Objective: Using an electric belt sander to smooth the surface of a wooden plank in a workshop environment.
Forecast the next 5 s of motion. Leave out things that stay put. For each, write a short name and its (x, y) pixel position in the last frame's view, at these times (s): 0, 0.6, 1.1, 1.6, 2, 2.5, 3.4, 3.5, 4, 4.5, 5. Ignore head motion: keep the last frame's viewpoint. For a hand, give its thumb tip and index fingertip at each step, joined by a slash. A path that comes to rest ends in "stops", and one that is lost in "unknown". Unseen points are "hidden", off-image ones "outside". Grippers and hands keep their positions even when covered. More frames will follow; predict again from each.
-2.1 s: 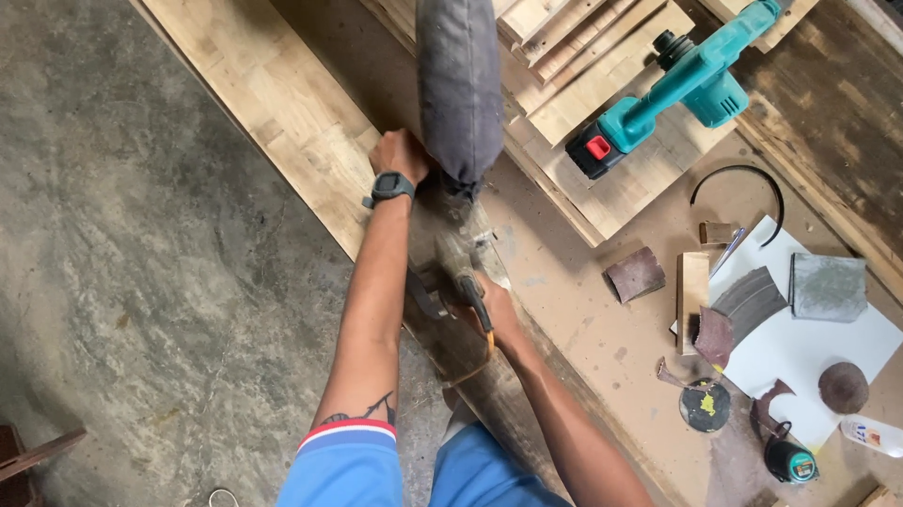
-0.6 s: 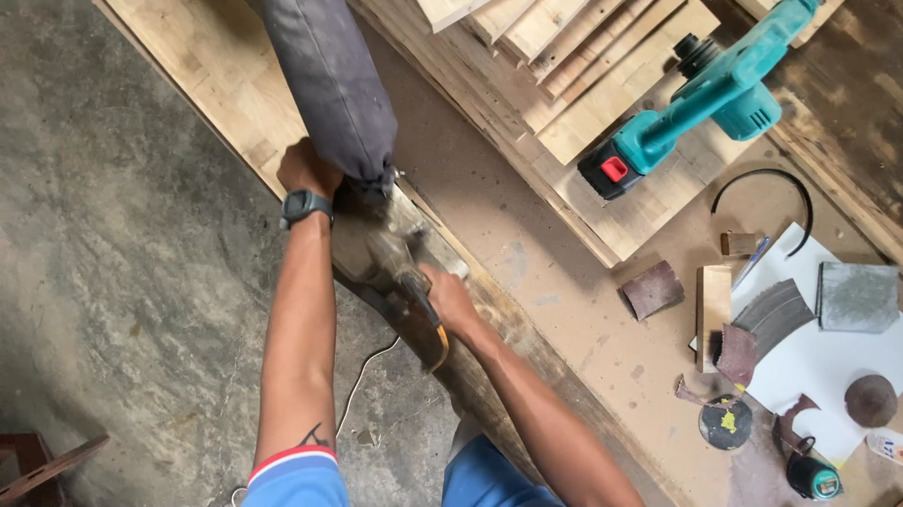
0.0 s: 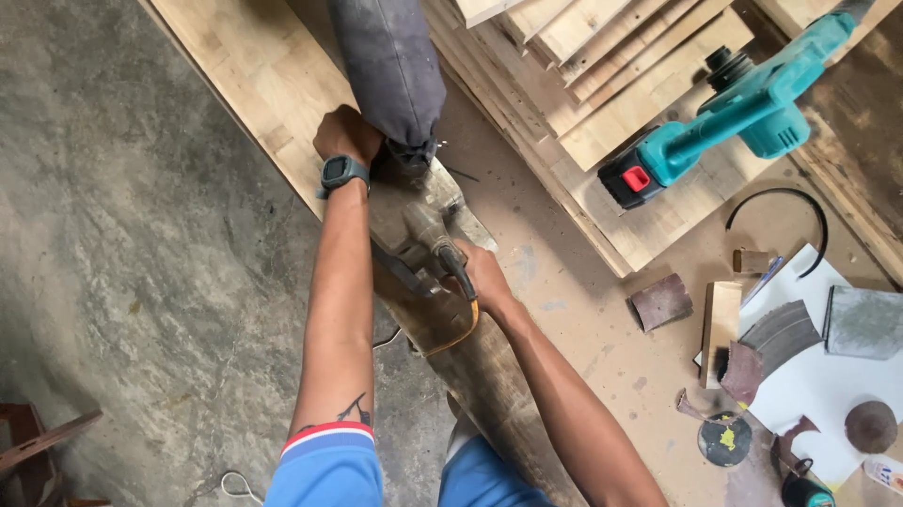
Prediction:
belt sander with gray dust bag: (412, 200) (376, 238) (347, 252) (350, 211) (385, 189) (422, 220) (530, 354) (530, 353) (434, 237) (391, 169) (510, 322)
left hand: (367, 130)/(360, 129) (328, 168)/(321, 171) (296, 180)/(292, 186) (298, 133)/(296, 140) (340, 113)/(325, 128) (376, 147)/(371, 146) (481, 273)/(478, 272) (484, 272)/(477, 270) (352, 390)/(338, 387) unknown
right hand: (444, 280)/(443, 259) (411, 319)/(412, 295) (388, 322)/(391, 301) (401, 275)/(395, 256) (428, 262)/(434, 250) (450, 300)/(457, 281) (550, 437)/(559, 424) (548, 434)/(559, 422) (473, 306)/(477, 302) (431, 244)/(437, 240) (547, 392)/(545, 377)

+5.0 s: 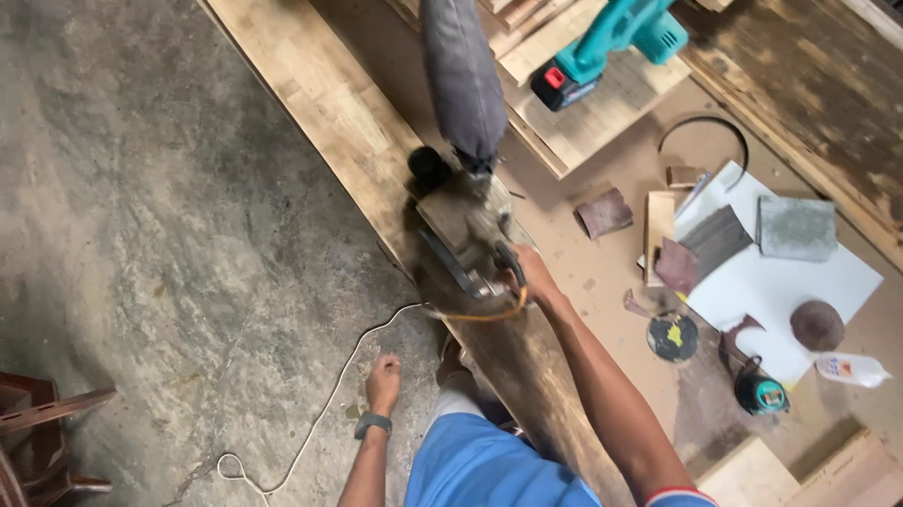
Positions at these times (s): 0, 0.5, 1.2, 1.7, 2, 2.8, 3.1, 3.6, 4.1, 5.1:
belt sander with gray dust bag: (467, 214) (532, 316) (452, 226) (387, 202) (370, 193) (376, 148) (392, 134) (415, 144) (429, 179) (362, 179)
left hand: (395, 363)/(397, 359) (455, 316)/(455, 309) (429, 161)/(426, 164) (355, 138)/(349, 144) (334, 128)/(328, 140) (336, 92)/(329, 95) (357, 82)/(352, 83) (386, 88)/(379, 92) (400, 116)/(396, 121) (322, 117)/(316, 123)
right hand: (501, 276)/(500, 266) (557, 390)/(570, 383) (456, 296)/(467, 282) (410, 268)/(414, 247) (394, 255)/(397, 239) (404, 205)/(403, 191) (417, 198)/(417, 180) (430, 201)/(435, 190) (439, 241)/(444, 226) (398, 247)/(400, 228)

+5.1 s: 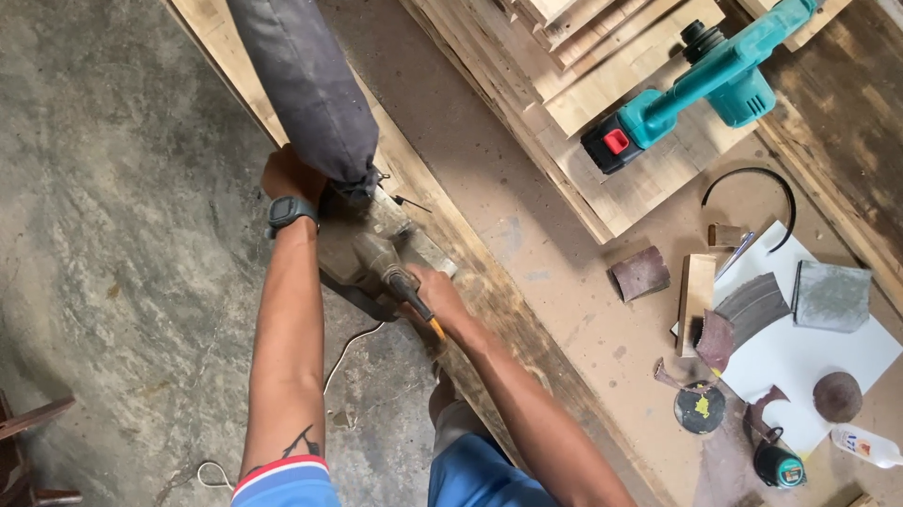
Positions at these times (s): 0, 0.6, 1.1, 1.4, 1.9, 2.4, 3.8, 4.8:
belt sander with gray dust bag: (364, 228) (341, 196) (358, 152) (384, 147) (415, 160) (396, 177) (368, 162) (458, 244)
left hand: (315, 159)/(307, 162) (286, 115)/(286, 126) (312, 80)/(304, 93) (345, 73)/(333, 87) (380, 86)/(369, 95) (350, 105)/(342, 110) (318, 90)/(315, 99) (424, 171)/(418, 173)
right hand: (404, 304)/(406, 278) (387, 259)/(380, 243) (389, 227)/(401, 211) (419, 226)/(425, 213) (438, 244)/(446, 227) (425, 254)/(427, 236) (404, 233)/(405, 221) (477, 322)/(479, 302)

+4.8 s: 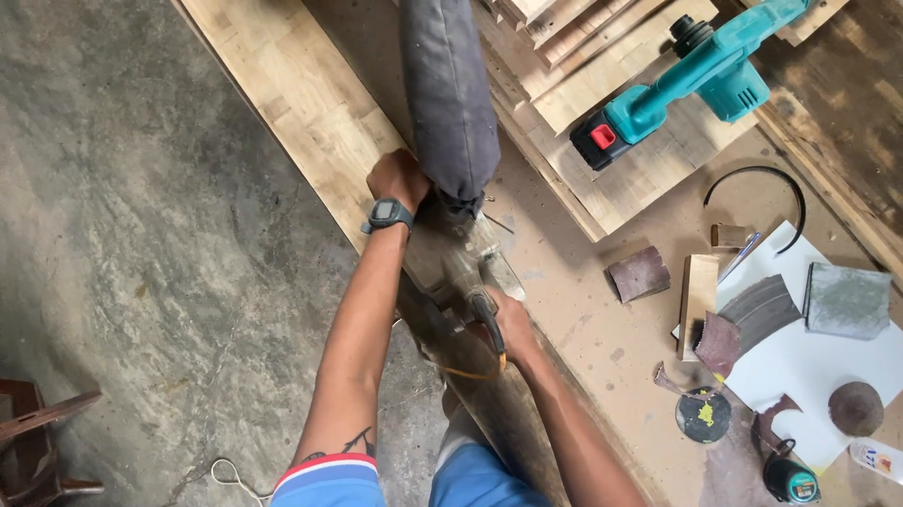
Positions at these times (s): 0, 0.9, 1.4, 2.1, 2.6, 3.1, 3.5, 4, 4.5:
belt sander with gray dust bag: (451, 244) (370, 121) (364, 115) (485, 281) (496, 302) (394, 154) (340, 74) (378, 128) (431, 212)
left hand: (418, 171)/(413, 174) (339, 58)/(329, 29) unknown
right hand: (470, 321)/(473, 302) (402, 193)/(401, 178) (401, 187)/(398, 173) (505, 357)/(508, 339) (522, 381)/(529, 368) (431, 219)/(436, 220) (382, 143)/(384, 137) (412, 204)/(419, 192) (451, 290)/(457, 276)

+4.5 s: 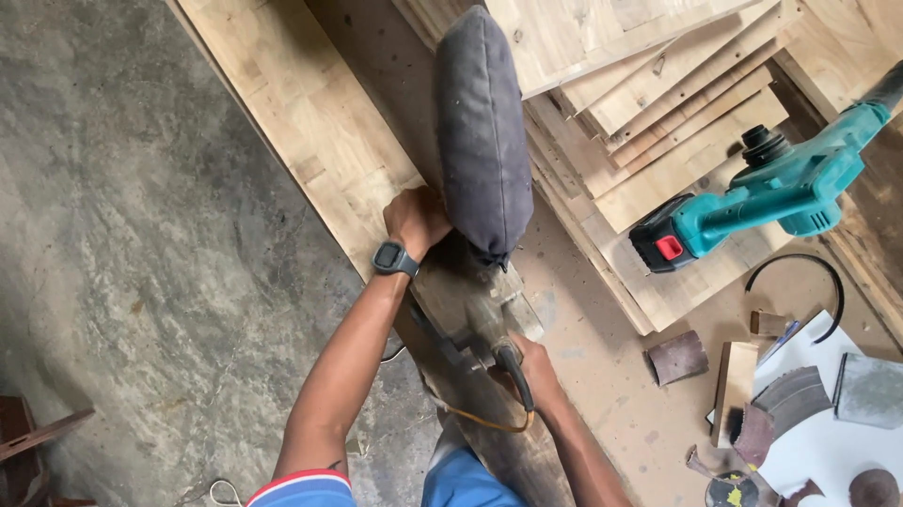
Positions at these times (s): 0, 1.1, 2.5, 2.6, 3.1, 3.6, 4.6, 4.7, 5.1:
belt sander with gray dust bag: (473, 289) (409, 172) (504, 319) (507, 317) (492, 298) (461, 306) (391, 310) (386, 310) (398, 304)
left hand: (447, 199)/(437, 205) (371, 93)/(354, 110) (476, 224)/(471, 238) (480, 223)/(479, 237) (455, 209)/(455, 217) (423, 224)/(421, 231) (348, 236)/(339, 243) (344, 236)/(338, 247) (353, 238)/(346, 233)
right hand: (491, 370)/(497, 355) (447, 255)/(456, 241) (502, 402)/(514, 388) (502, 402)/(514, 388) (489, 388)/(501, 375) (470, 392)/(480, 375) (419, 383)/(422, 355) (417, 384)/(419, 354) (423, 379)/(429, 348)

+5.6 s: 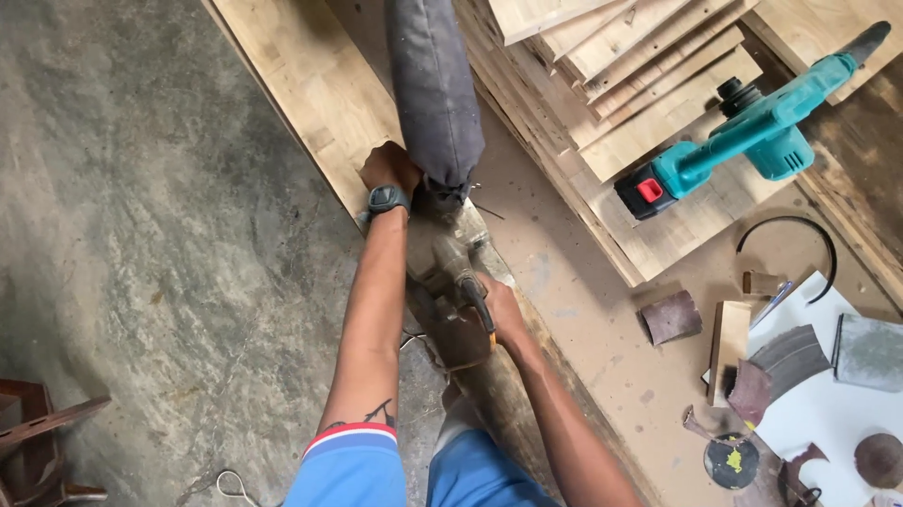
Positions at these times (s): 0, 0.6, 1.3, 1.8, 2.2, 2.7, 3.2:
belt sander with gray dust bag: (444, 230) (494, 234) (435, 274) (394, 278) (387, 271) (416, 243) (454, 222)
left hand: (407, 167)/(401, 163) (466, 153)/(459, 157) (399, 212)/(392, 207) (356, 209)/(350, 212) (348, 194)/(342, 203) (375, 174)/(366, 171) (422, 156)/(413, 156)
right hand: (462, 308)/(464, 288) (499, 314)/(508, 302) (453, 350)/(458, 323) (422, 354)/(425, 326) (419, 334)/(422, 311) (440, 314)/(442, 290) (470, 302)/(475, 281)

